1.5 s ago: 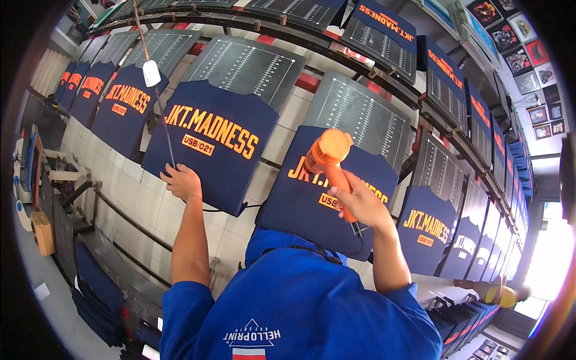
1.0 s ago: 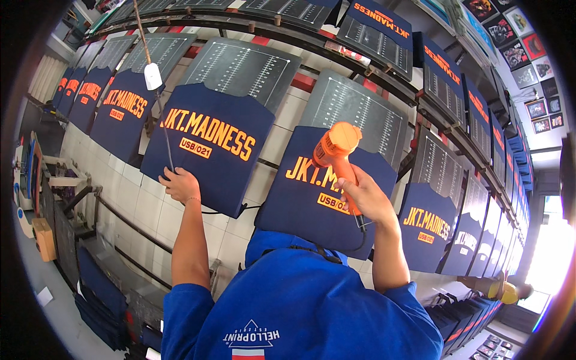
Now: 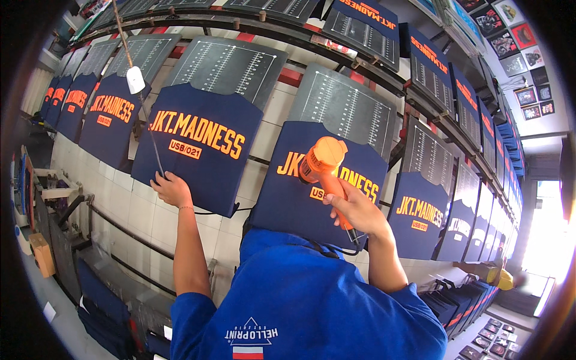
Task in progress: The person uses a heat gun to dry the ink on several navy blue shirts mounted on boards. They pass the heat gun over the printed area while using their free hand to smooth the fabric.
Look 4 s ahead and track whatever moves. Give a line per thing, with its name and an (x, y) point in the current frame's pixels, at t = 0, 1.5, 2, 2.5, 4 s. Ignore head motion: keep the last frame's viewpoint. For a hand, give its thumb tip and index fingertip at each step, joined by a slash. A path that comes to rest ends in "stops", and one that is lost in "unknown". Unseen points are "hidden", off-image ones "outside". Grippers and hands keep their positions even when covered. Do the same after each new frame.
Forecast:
orange heat gun: (326, 166) (335, 168) (350, 165) (359, 157) (361, 170)
power cord with white plug: (142, 103) (157, 91) stops
left hand: (166, 172)/(157, 173) (134, 153)/(120, 142) unknown
right hand: (329, 198)/(325, 185) (337, 198)/(334, 191) (348, 190)/(345, 186) (351, 181)/(348, 176) (357, 197)/(354, 191)

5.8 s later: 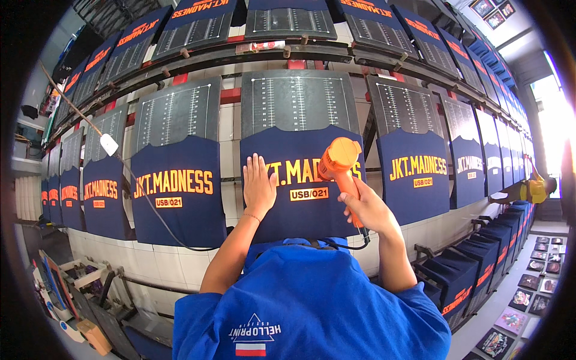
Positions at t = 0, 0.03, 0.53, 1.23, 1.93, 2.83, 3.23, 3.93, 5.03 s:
orange heat gun: (340, 166) (339, 164) (343, 152) (343, 150) (352, 164) (359, 153) (361, 169) (348, 149) (365, 169)
left hand: (274, 174)/(260, 157) (274, 176)/(260, 159) (277, 197)/(264, 177) (279, 195)/(263, 178) (273, 197)/(253, 185) unknown
right hand: (343, 196)/(341, 189) (342, 194)/(340, 187) (343, 181)/(341, 174) (346, 176)/(344, 169) (361, 191)/(357, 184) (364, 181)/(359, 173) (369, 199)/(364, 189) (353, 176)/(347, 169) (371, 197)/(365, 189)

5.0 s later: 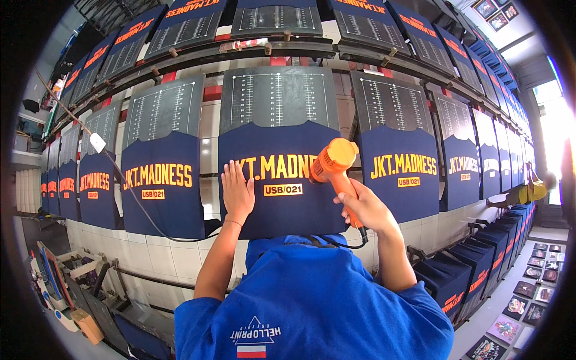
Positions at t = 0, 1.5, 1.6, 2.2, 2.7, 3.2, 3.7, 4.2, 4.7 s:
orange heat gun: (336, 166) (346, 156) (346, 157) (351, 167) (362, 171) (358, 159) (353, 149) (359, 159) (322, 186)
left hand: (251, 179)/(236, 163) (245, 193)/(228, 180) unknown
right hand: (340, 194)/(337, 186) (347, 185)/(344, 177) (349, 187)/(346, 180) (357, 197)/(352, 188) (367, 200)/(362, 193) (360, 188)/(356, 179) (356, 176)/(352, 168) (357, 187)/(354, 180) (317, 215)/(318, 206)

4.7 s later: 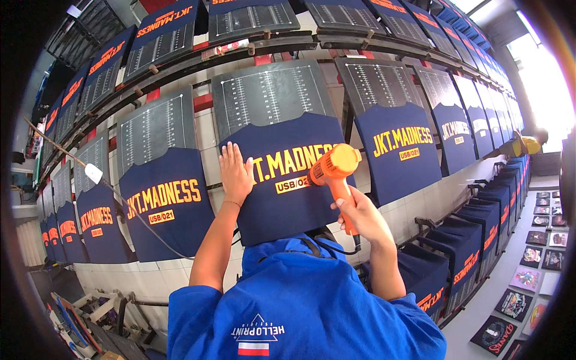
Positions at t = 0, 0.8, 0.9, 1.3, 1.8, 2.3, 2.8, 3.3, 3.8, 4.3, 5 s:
orange heat gun: (336, 171) (329, 170) (326, 171) (319, 174) (312, 175) (305, 176) (292, 178) (298, 170) (313, 178) (293, 182) (334, 173)
power cord with white plug: (112, 190) (112, 190) (112, 190) (112, 190) (112, 190) (112, 190) (112, 190) (112, 190) (112, 190) (112, 190) (127, 189)
left hand: (249, 159)/(234, 145) (259, 175)/(246, 157) (259, 174)/(246, 156) (264, 194)/(250, 175) (263, 201)/(249, 182) (260, 207)/(246, 188) (169, 204)/(154, 205) (168, 210)/(154, 213) (168, 214)/(154, 216) (197, 215)/(179, 210) (183, 213)/(198, 215)
right hand: (338, 199)/(335, 191) (328, 200)/(327, 193) (326, 201)/(325, 194) (321, 205)/(319, 196) (315, 206)/(312, 199) (310, 208)/(307, 199) (298, 212)/(297, 206) (303, 201)/(302, 193) (317, 206)/(316, 197) (298, 213)/(297, 204) (337, 203)/(337, 190)

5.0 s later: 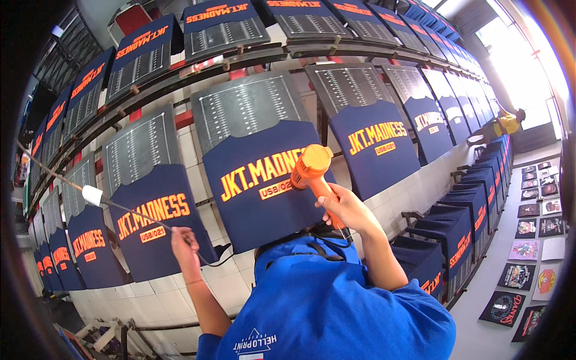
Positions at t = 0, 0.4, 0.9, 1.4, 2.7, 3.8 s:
orange heat gun: (312, 173) (386, 137) (412, 128) (382, 120) (373, 127) (371, 121)
power cord with white plug: (117, 206) (255, 163) (369, 169) (234, 182) (236, 171) (234, 176)
left hand: (172, 229)/(187, 229) (321, 201)/(327, 213) (390, 195)/(390, 202) (286, 216)/(281, 215) (280, 215)/(267, 217) (281, 214)/(267, 217)
right hand: (318, 200)/(317, 189) (398, 164)/(386, 152) (422, 152)/(416, 152) (402, 134)/(402, 138) (395, 142)/(392, 144) (392, 139)/(390, 141)

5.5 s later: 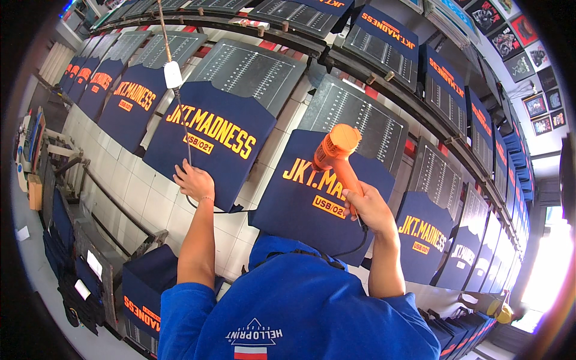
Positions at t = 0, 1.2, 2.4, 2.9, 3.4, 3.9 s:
orange heat gun: (338, 153) (337, 175) (344, 176) (343, 173) (358, 165) (354, 181)
right hand: (343, 190)/(343, 193) (347, 216)/(346, 214) (352, 216)/(351, 217) (346, 213)/(346, 214) (353, 203)/(353, 205) (352, 221)/(351, 225)

